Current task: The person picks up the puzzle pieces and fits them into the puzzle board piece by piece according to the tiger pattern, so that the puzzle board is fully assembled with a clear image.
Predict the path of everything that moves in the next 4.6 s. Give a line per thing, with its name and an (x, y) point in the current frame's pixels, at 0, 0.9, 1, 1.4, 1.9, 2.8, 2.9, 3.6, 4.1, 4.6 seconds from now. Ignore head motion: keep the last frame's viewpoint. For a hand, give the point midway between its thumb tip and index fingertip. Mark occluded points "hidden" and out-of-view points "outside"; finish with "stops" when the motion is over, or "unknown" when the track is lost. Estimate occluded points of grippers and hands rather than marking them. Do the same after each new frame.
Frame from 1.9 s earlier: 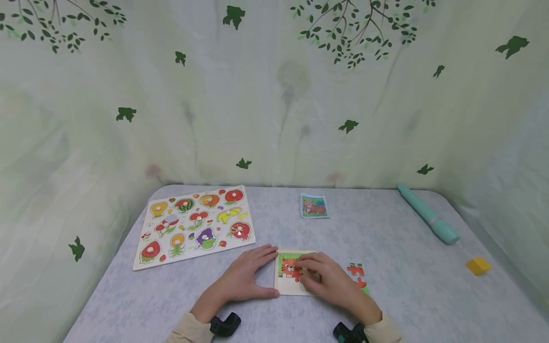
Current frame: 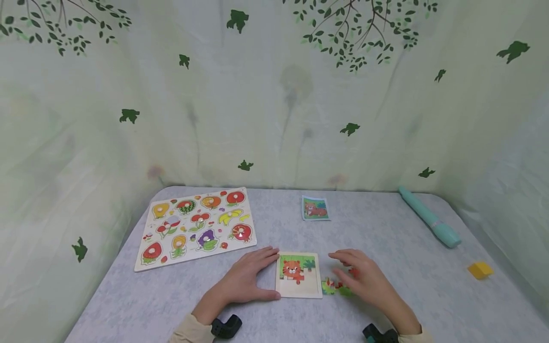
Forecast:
right hand: (323, 264) (339, 265) (340, 265) (346, 265) (352, 266) (351, 269) (350, 269) (349, 269) (348, 268) (347, 265)

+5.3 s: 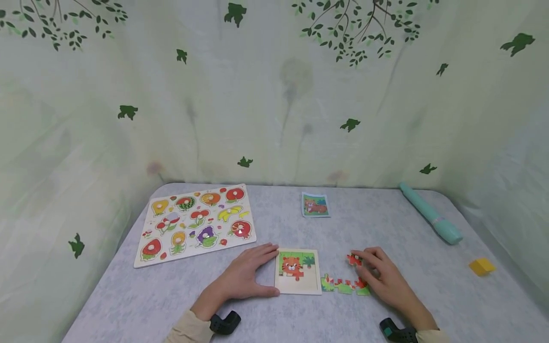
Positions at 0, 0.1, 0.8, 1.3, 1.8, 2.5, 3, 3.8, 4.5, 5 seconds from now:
orange tiger back jigsaw piece: (353, 259) (353, 259) (347, 262) (341, 262) (333, 263) (328, 265) (324, 264) (312, 265) (308, 270) (307, 269)
right hand: (345, 259) (345, 259) (339, 261) (332, 262) (326, 263) (319, 265) (316, 265) (304, 266) (301, 271) (301, 273)

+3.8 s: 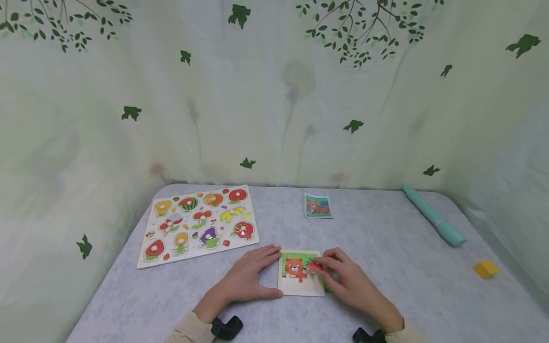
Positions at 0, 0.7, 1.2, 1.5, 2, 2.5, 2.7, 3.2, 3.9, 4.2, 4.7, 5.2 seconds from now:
right hand: (308, 267) (304, 273) (304, 275) (304, 275) (303, 276) (303, 276) (303, 277) (309, 272) (319, 280) stops

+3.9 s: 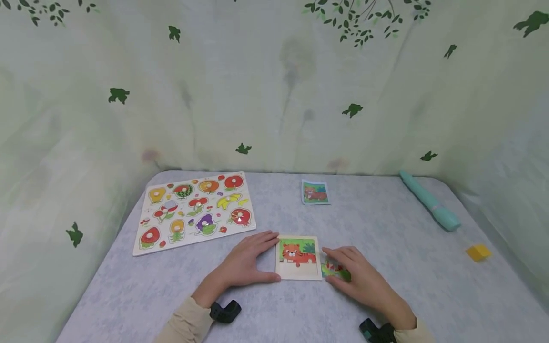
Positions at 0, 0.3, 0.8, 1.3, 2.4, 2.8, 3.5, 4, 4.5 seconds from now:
green corner jigsaw piece with tiger paw: (328, 269) (328, 269) (328, 269) (327, 267) (327, 268) (326, 267) (318, 269) (314, 267) (304, 267)
right hand: (316, 264) (317, 264) (318, 265) (317, 266) (316, 267) (315, 267) (309, 269) (304, 267) (296, 265)

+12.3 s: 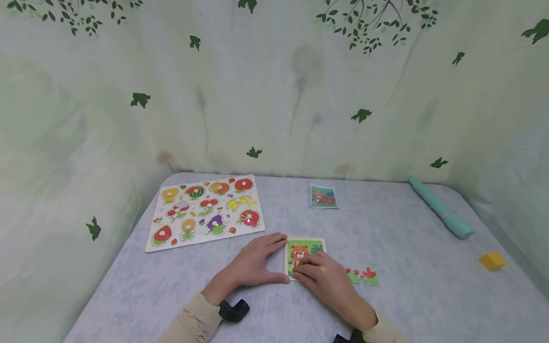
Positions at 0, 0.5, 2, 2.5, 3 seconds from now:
right hand: (285, 276) (288, 271) (286, 263) stops

